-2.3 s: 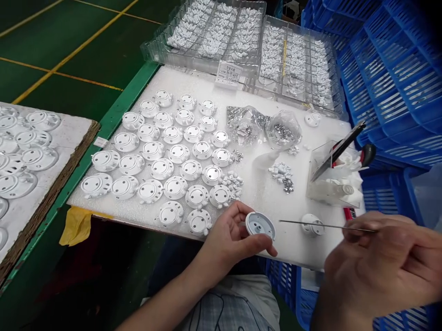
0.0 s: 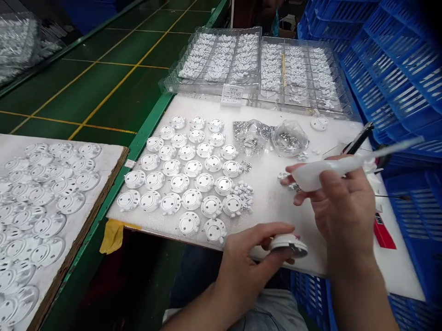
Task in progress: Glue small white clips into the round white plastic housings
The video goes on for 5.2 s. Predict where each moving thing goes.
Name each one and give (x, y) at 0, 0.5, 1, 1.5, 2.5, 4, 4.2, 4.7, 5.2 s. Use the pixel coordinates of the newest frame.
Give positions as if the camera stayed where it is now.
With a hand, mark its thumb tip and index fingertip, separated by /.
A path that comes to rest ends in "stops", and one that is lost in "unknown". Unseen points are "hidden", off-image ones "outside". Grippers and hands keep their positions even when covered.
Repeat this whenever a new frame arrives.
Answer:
round white plastic housing: (289, 246) (287, 232) (279, 235) (280, 235) (280, 235) stops
translucent glue squeeze bottle: (328, 171) (370, 178) (356, 212) (356, 221) (347, 218) (344, 220) (344, 220) (354, 213) (296, 180)
left hand: (297, 245)/(293, 228) (284, 229)/(290, 230) (280, 229)/(289, 230) (279, 229)/(289, 231) stops
right hand: (322, 171)/(322, 167) (385, 168)/(342, 185) (367, 202)/(347, 219) (367, 206)/(342, 236) (359, 204)/(341, 235) (350, 204)/(340, 237) (353, 203)/(339, 236) (390, 202)/(345, 227) (282, 192)/(284, 180)

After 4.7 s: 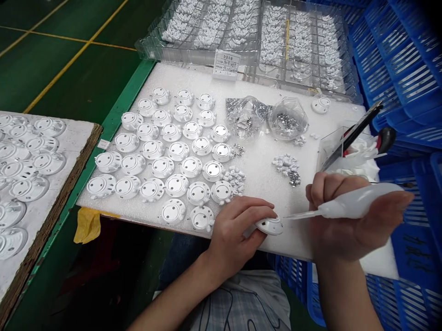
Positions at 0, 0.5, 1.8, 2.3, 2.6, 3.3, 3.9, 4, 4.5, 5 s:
round white plastic housing: (270, 225) (268, 227) (271, 234) (269, 234) (271, 231) (272, 230) stops
translucent glue squeeze bottle: (357, 202) (292, 164) (269, 145) stops
small white clip: hidden hidden (238, 156) (273, 180) (282, 193) (278, 201) (280, 205) (280, 206) (278, 208) (376, 208)
left hand: (269, 219)/(280, 221) (269, 221)/(279, 225) (263, 223)/(278, 229) (266, 225)/(280, 231) (272, 227)/(282, 227) (271, 224)/(283, 224) (272, 222)/(286, 217) (272, 222)/(286, 217) (277, 225)/(286, 216) (270, 224)/(285, 216)
right hand: (405, 189)/(339, 216) (275, 178)/(278, 165) (239, 155)/(244, 158) (270, 179)/(272, 184) (280, 194)/(280, 197) (286, 203)/(281, 203) (285, 203)/(280, 204) (285, 203)/(280, 204) (285, 207)/(274, 205) (347, 212)/(339, 206)

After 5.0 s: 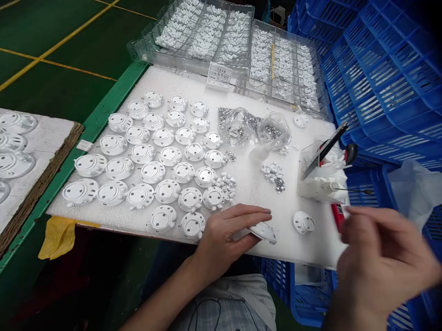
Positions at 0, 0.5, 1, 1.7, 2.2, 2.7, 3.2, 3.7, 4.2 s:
thin metal rod tool: (352, 189) (352, 189) (352, 189) (352, 189) (356, 187) (336, 198) (312, 210) (333, 198) (352, 188)
small white clip: (346, 211) (270, 215) (270, 215) hidden hidden hidden hidden hidden hidden
left hand: (260, 229)/(274, 220) (269, 234)/(277, 221) (267, 234)/(275, 222) (264, 232)/(275, 223) stops
right hand: (325, 215)/(318, 210) (275, 216)/(269, 214) (273, 214)/(267, 215) (334, 214)/(327, 213) (357, 180)/(361, 192) unknown

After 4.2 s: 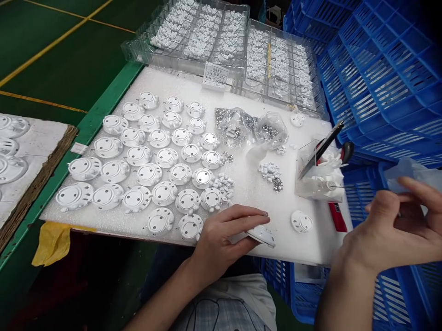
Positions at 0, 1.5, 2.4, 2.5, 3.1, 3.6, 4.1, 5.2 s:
left hand: (261, 233)/(272, 222) (264, 236)/(273, 228) (258, 231)/(260, 232) stops

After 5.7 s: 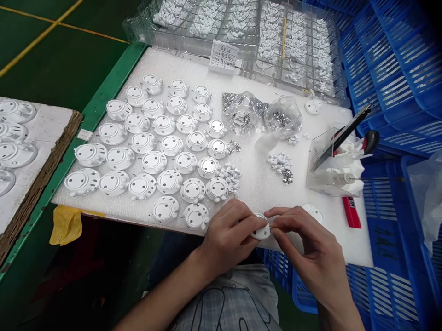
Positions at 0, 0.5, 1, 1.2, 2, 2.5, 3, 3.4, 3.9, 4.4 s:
round white plastic housing: (260, 227) (262, 230) (262, 227) (265, 224) (269, 229) (259, 236) (258, 238) (261, 232) (264, 231) (266, 232)
small white clip: hidden hidden hidden hidden hidden hidden (237, 172) (264, 197) (262, 195) (270, 204)
left hand: (260, 220)/(266, 228) (269, 227)/(267, 227) (276, 229)/(265, 227) (273, 223)/(266, 221) (277, 235)/(269, 225) (270, 243)/(265, 231) (270, 245)/(267, 236) (268, 235)/(270, 231) (266, 229)/(272, 228) (268, 230)/(272, 229)
right hand: (273, 228)/(271, 233) (280, 228)/(278, 224) (268, 228)/(266, 224) (272, 225)/(276, 219) (276, 229)/(279, 223) (251, 185)/(244, 181) (244, 175)/(239, 174) (267, 199)/(263, 198) (269, 200)/(262, 196) (270, 207)/(267, 204)

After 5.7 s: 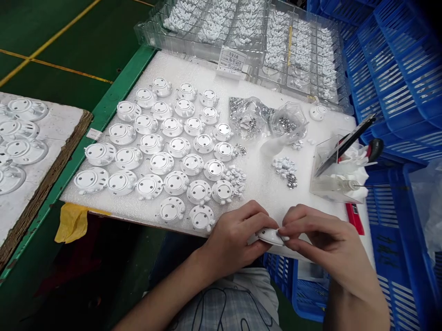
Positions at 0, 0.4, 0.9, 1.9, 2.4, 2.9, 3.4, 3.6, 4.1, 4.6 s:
round white plastic housing: (271, 236) (271, 239) (273, 239) (261, 233) (263, 230) (266, 227) (268, 223) (269, 226) (274, 227) (275, 229)
left hand: (273, 233)/(278, 234) (273, 238)/(277, 238) (273, 236)/(278, 236) (246, 227)/(256, 216) unknown
right hand: (280, 237)/(277, 236) (276, 241)/(279, 241) (281, 241)/(284, 237) (280, 240)/(265, 227) unknown

